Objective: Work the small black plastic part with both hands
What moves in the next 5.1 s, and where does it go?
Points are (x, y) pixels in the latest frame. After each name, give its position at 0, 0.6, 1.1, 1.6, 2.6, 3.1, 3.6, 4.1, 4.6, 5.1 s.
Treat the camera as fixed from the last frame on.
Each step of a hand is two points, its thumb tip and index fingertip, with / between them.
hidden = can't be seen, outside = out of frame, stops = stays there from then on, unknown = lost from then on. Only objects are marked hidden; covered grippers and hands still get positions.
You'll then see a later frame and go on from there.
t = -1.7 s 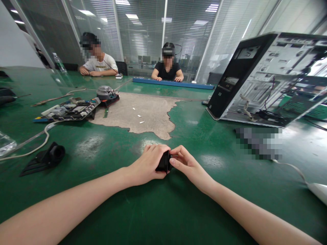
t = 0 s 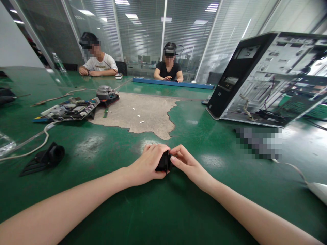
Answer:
left hand: (165, 171)/(171, 152) (165, 171)/(171, 152) (165, 170)/(170, 151) (166, 171)/(171, 152) (165, 172)/(170, 144) (166, 170)/(168, 150) stops
right hand: (172, 158)/(172, 155) (170, 159)/(172, 155) (170, 161)/(171, 155) (167, 166)/(172, 158) (169, 167)/(172, 160) (167, 166)/(170, 157) (170, 160)/(171, 158) (169, 164)/(172, 158) (168, 170)/(172, 158) (168, 169)/(172, 158)

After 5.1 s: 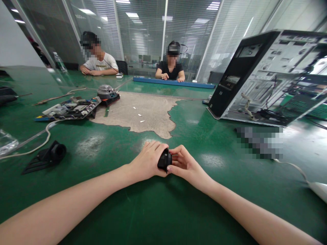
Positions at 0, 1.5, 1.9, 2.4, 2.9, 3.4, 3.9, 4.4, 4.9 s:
left hand: (167, 169)/(168, 151) (167, 169)/(169, 150) (168, 170)/(169, 151) (168, 169)/(169, 150) (167, 169)/(169, 150) (166, 169)/(170, 149) (172, 176)/(169, 151) (171, 171)/(169, 152) (169, 171)/(169, 152)
right hand: (169, 167)/(173, 157) (169, 162)/(171, 155) (170, 160)/(173, 156) (170, 162)/(174, 157) (170, 166)/(174, 156) (169, 166)/(173, 156) (169, 161)/(171, 155) stops

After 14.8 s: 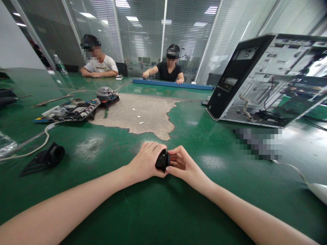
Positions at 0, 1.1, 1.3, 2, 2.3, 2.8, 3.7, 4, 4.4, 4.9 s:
right hand: (167, 168)/(172, 157) (167, 168)/(171, 157) (168, 161)/(171, 155) (167, 164)/(169, 155) (169, 161)/(171, 156) (168, 162)/(172, 157) (168, 166)/(171, 157) (168, 161)/(169, 154) stops

